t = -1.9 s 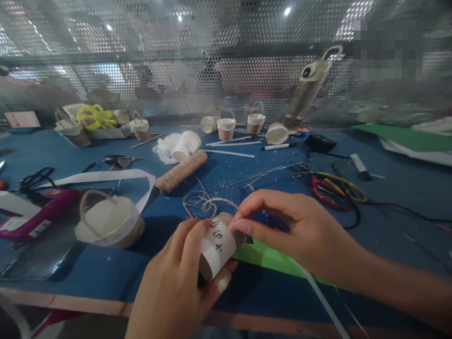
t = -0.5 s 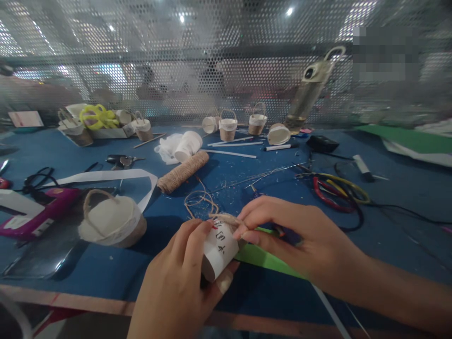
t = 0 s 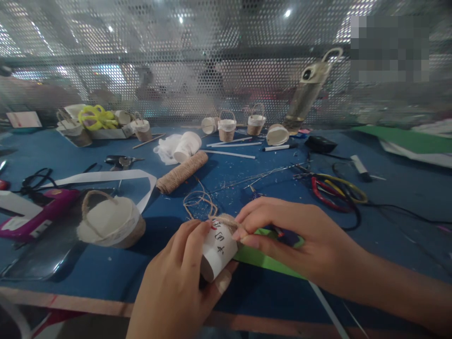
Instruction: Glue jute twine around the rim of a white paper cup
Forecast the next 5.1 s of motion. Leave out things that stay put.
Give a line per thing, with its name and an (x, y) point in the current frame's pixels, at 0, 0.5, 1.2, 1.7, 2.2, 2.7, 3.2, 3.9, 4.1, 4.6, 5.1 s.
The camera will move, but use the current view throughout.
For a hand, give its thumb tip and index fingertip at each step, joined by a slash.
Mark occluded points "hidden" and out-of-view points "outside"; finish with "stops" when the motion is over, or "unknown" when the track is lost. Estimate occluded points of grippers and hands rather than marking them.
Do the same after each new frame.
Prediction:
left hand: (222, 255)/(212, 227) (221, 256)/(210, 227) (222, 254)/(212, 227) (222, 252)/(213, 227) (226, 255)/(213, 226) (224, 253)/(214, 228) (227, 257)/(213, 227) (230, 260)/(216, 226) (225, 260)/(215, 228) stops
right hand: (240, 239)/(242, 246) (243, 233)/(240, 241) (251, 245)/(250, 255) (254, 257)/(245, 269) (257, 253)/(250, 271) (257, 253)/(243, 264) (255, 254)/(245, 263) (253, 253)/(249, 263) (251, 254)/(246, 264) (254, 255)/(243, 267) (254, 257)/(246, 271)

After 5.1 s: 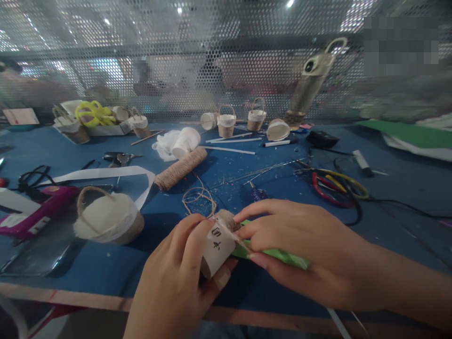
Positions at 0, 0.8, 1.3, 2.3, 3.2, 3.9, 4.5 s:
left hand: (224, 253)/(213, 224) (226, 252)/(213, 223) (227, 254)/(213, 224) (226, 253)/(210, 222) (226, 255)/(212, 223) (236, 261)/(214, 223) (231, 258)/(209, 220)
right hand: (252, 252)/(244, 266) (251, 255)/(239, 266) (255, 256)/(248, 269) (249, 252)/(240, 257) (252, 256)/(247, 268) (258, 248)/(258, 266) (258, 247)/(258, 265)

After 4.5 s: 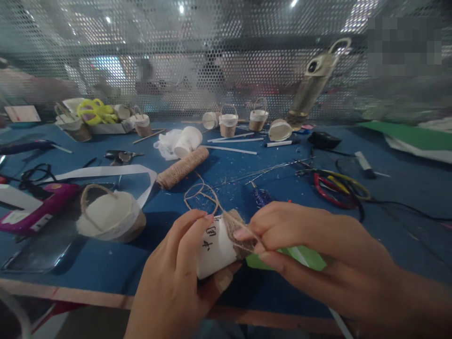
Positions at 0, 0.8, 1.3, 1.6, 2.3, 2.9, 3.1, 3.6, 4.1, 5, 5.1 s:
loose strand of jute twine: (219, 206) (216, 214) (216, 215) (216, 214) (215, 214) (215, 214) (215, 214) (215, 210) (215, 214) (213, 208) (213, 209)
left hand: (233, 257)/(212, 220) (237, 261)/(214, 222) (242, 263)/(215, 222) (233, 258)/(215, 227) (241, 263)/(214, 221) stops
right hand: (262, 247)/(262, 265) (265, 248)/(258, 257) (262, 239)/(253, 244) (260, 233)/(251, 237) (254, 241)/(242, 244) (253, 247)/(241, 251) (254, 241)/(245, 245) (255, 224)/(251, 229) (257, 217)/(253, 220) (261, 223)/(255, 232) (260, 224)/(256, 232)

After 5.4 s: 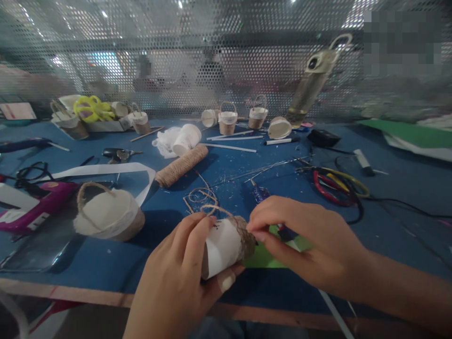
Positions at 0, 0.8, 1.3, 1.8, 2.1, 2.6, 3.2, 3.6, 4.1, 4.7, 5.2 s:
right hand: (257, 229)/(251, 238) (253, 236)/(247, 244) (256, 238)/(246, 246) (251, 243)/(243, 252) (250, 241)/(242, 253) (249, 241)/(242, 248) (248, 240)/(239, 241) (248, 238)/(240, 239) (247, 237)/(239, 238) (247, 239)/(240, 241) (248, 240)/(240, 242)

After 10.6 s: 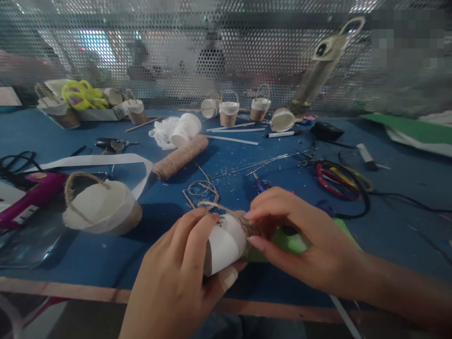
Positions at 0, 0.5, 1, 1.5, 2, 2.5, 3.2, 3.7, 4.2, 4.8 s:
left hand: (235, 254)/(217, 220) (237, 257)/(215, 220) (236, 254)/(219, 222) (228, 249)/(218, 226) (232, 250)/(220, 226) (229, 248)/(219, 225) (231, 248)/(220, 226) (232, 249)/(219, 228) (231, 252)/(221, 223) (238, 256)/(219, 222)
right hand: (250, 233)/(246, 224) (247, 236)/(241, 219) (247, 242)/(242, 226) (246, 248)/(238, 229) (244, 253)/(232, 232) (252, 253)/(243, 248) (262, 232)/(247, 237) (258, 226)/(250, 232) (252, 218)/(260, 219) (284, 205)/(281, 210)

